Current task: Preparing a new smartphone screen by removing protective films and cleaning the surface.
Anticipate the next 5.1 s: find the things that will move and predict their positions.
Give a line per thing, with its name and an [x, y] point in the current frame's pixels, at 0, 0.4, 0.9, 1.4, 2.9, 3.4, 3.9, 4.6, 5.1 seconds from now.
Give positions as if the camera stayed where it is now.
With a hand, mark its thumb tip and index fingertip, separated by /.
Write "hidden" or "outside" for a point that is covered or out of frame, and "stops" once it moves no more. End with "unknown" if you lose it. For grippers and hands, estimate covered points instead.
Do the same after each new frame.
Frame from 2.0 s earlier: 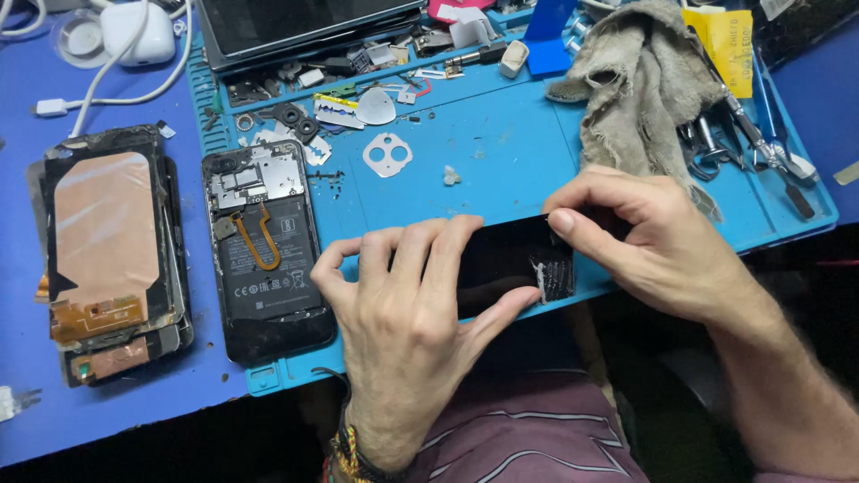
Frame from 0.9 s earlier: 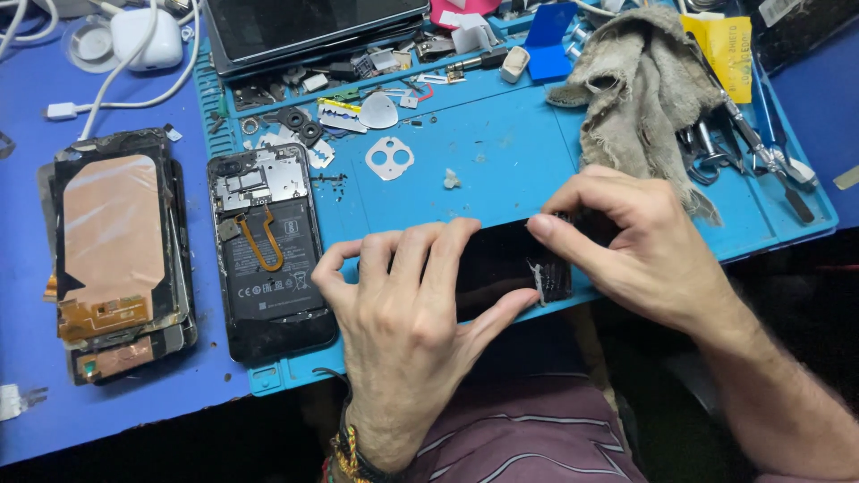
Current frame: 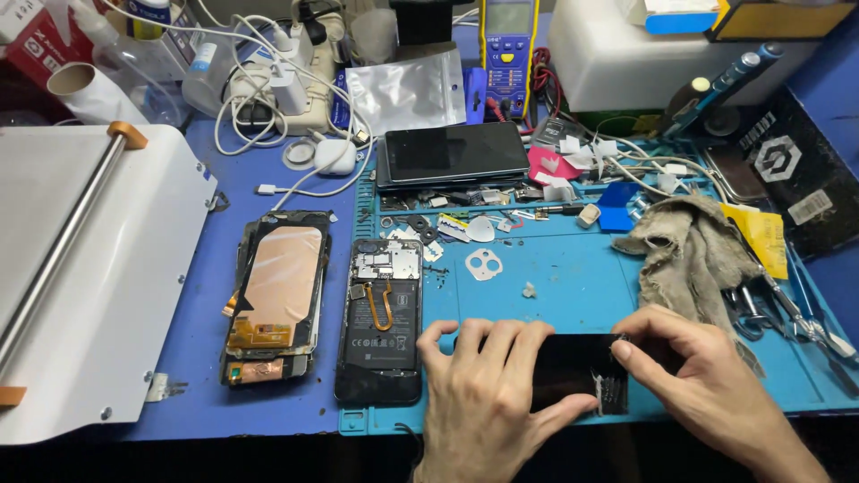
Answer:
right hand: [616, 346]/[612, 349] [607, 356]/[612, 357] [584, 360]/[612, 354] [617, 358]/[606, 355] [624, 365]/[622, 364] [605, 371]/[630, 365] [635, 345]/[632, 364] [614, 351]/[619, 353] [633, 334]/[637, 356]

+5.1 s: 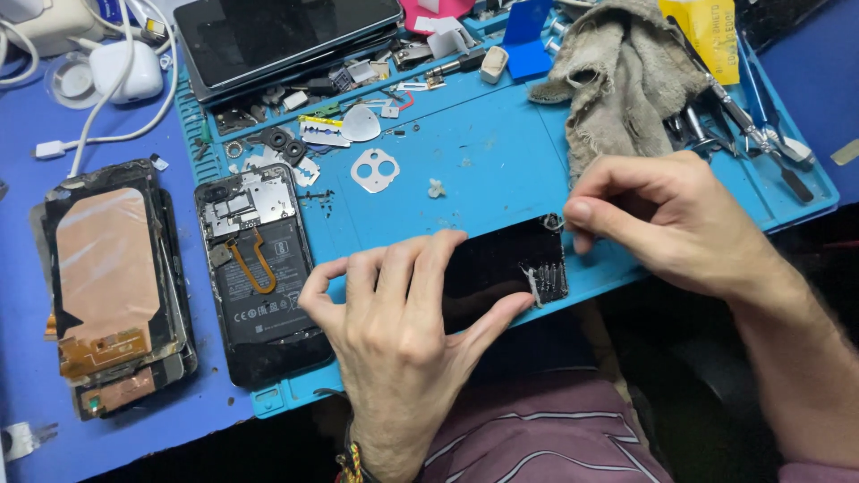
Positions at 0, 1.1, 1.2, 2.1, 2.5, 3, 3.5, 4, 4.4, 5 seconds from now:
right hand: [566, 208]/[574, 232] [559, 149]/[559, 144] [489, 174]/[474, 166] [463, 174]/[433, 157] [452, 192]/[455, 181] [471, 200]/[467, 166] [556, 246]/[569, 227] [562, 229]/[556, 227] [540, 252]/[566, 231] [566, 222]/[563, 236]

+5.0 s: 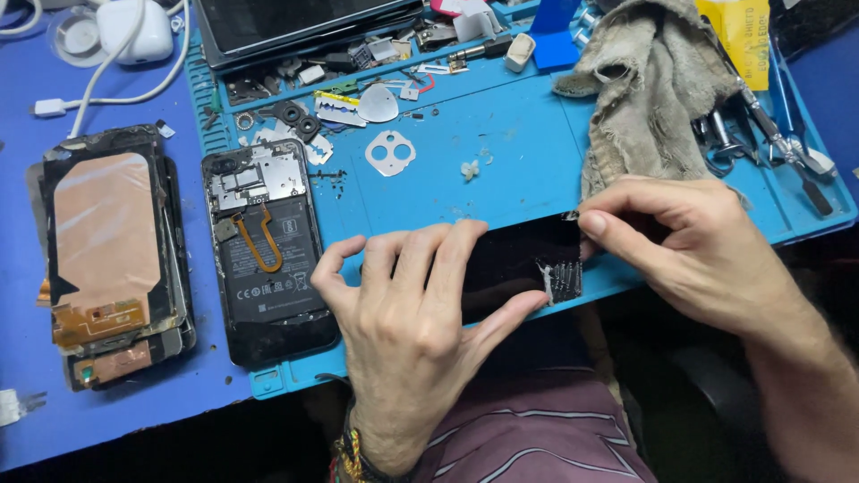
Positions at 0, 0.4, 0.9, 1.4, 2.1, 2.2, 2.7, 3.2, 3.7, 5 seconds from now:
left hand: [548, 282]/[474, 227] [547, 283]/[473, 230] [549, 284]/[476, 228] [546, 285]/[475, 232] [551, 282]/[478, 229] [550, 284]/[478, 231] [549, 285]/[476, 235] [541, 294]/[478, 238] stops
right hand: [583, 220]/[578, 234] [580, 227]/[578, 218] [579, 214]/[579, 227] [591, 204]/[574, 206] [578, 208]/[581, 216] [579, 207]/[582, 216] [622, 164]/[612, 173] [566, 153]/[602, 117] [451, 190]/[489, 163] [474, 171]/[456, 168]

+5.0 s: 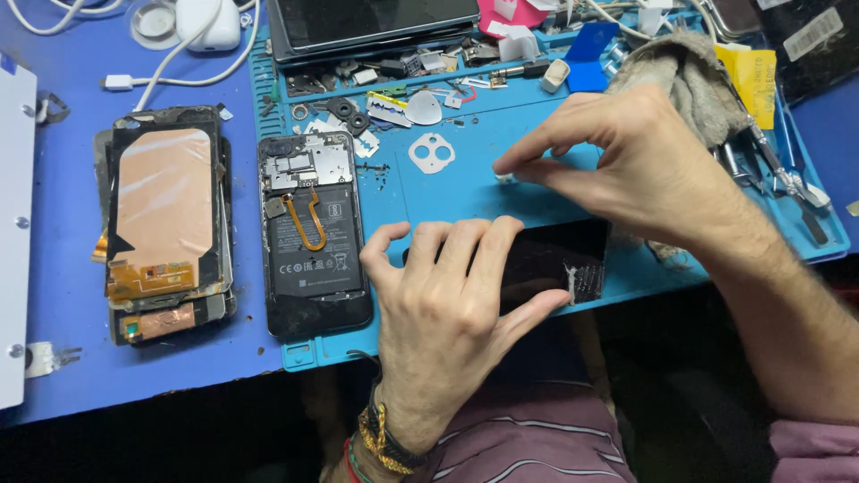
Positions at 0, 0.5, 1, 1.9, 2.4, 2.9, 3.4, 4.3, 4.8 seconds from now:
left hand: [569, 289]/[510, 227] [570, 290]/[513, 228] [578, 281]/[517, 226] [581, 277]/[515, 222] [577, 281]/[512, 228] [572, 294]/[515, 232] [571, 290]/[513, 231] [588, 308]/[521, 234] [581, 306]/[522, 234]
right hand: [515, 172]/[499, 167] [519, 149]/[507, 133] [593, 233]/[595, 223] [601, 214]/[600, 224] [639, 173]/[630, 183] [509, 144]/[514, 144] [505, 162]/[507, 162] [568, 272]/[578, 231] [549, 266]/[581, 241]

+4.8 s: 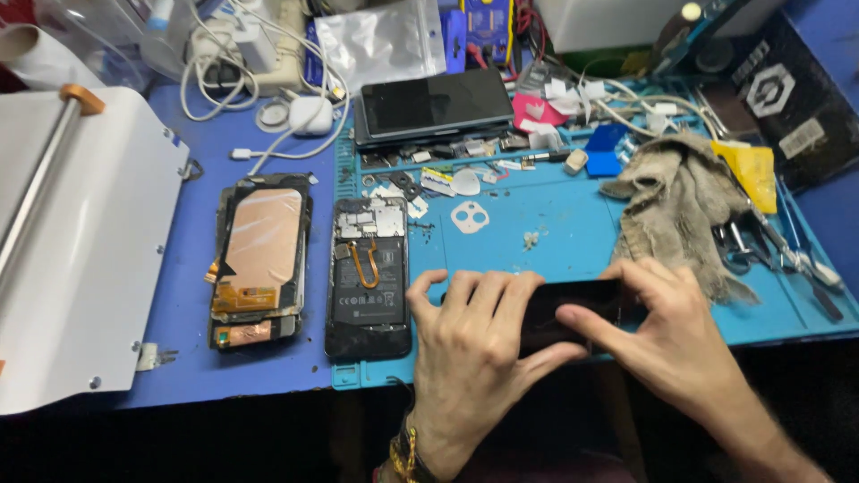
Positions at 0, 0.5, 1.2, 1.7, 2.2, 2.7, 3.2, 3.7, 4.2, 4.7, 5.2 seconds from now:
left hand: [588, 349]/[538, 284] [586, 341]/[533, 283] [591, 346]/[533, 282] [590, 344]/[533, 280] [588, 339]/[533, 280] [589, 339]/[533, 280] [589, 340]/[535, 279] [590, 352]/[531, 280] [571, 351]/[534, 276] stops
right hand: [566, 319]/[596, 299] [594, 324]/[597, 292] [574, 319]/[592, 293] [576, 322]/[598, 298] [600, 341]/[597, 293] [609, 342]/[600, 299] [612, 337]/[600, 302] [600, 345]/[594, 281] [590, 343]/[590, 281] [567, 350]/[592, 275] [573, 349]/[589, 281]

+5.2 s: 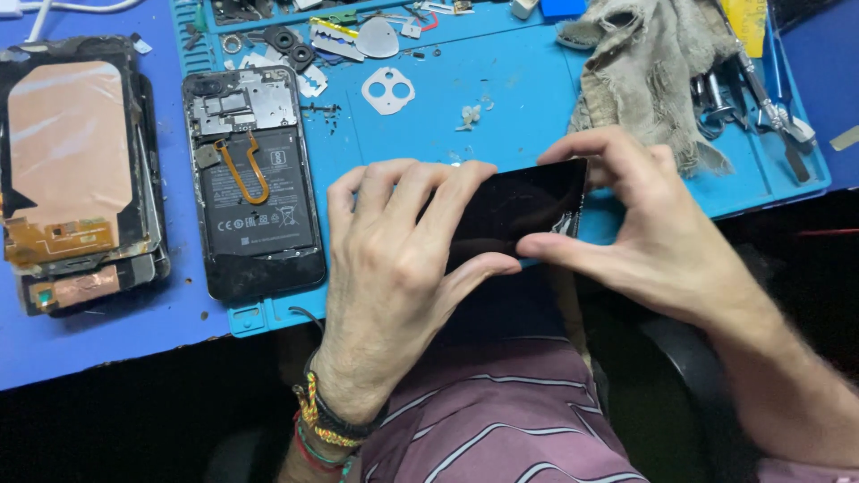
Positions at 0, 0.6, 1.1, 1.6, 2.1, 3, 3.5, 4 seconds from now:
black smartphone screen panel: [476, 221] [472, 220] [474, 216] [468, 205] [472, 206] stops
left hand: [524, 261]/[484, 172] [526, 262]/[481, 167] [522, 259]/[478, 165] [520, 242]/[469, 141] [518, 237]/[471, 150] [520, 240]/[474, 152] stops
right hand: [529, 250]/[548, 164] [548, 251]/[554, 161] [573, 249]/[558, 162] [534, 232]/[547, 134] [535, 245]/[557, 135] [565, 238]/[573, 153] [550, 238]/[567, 138] [554, 231]/[554, 129]

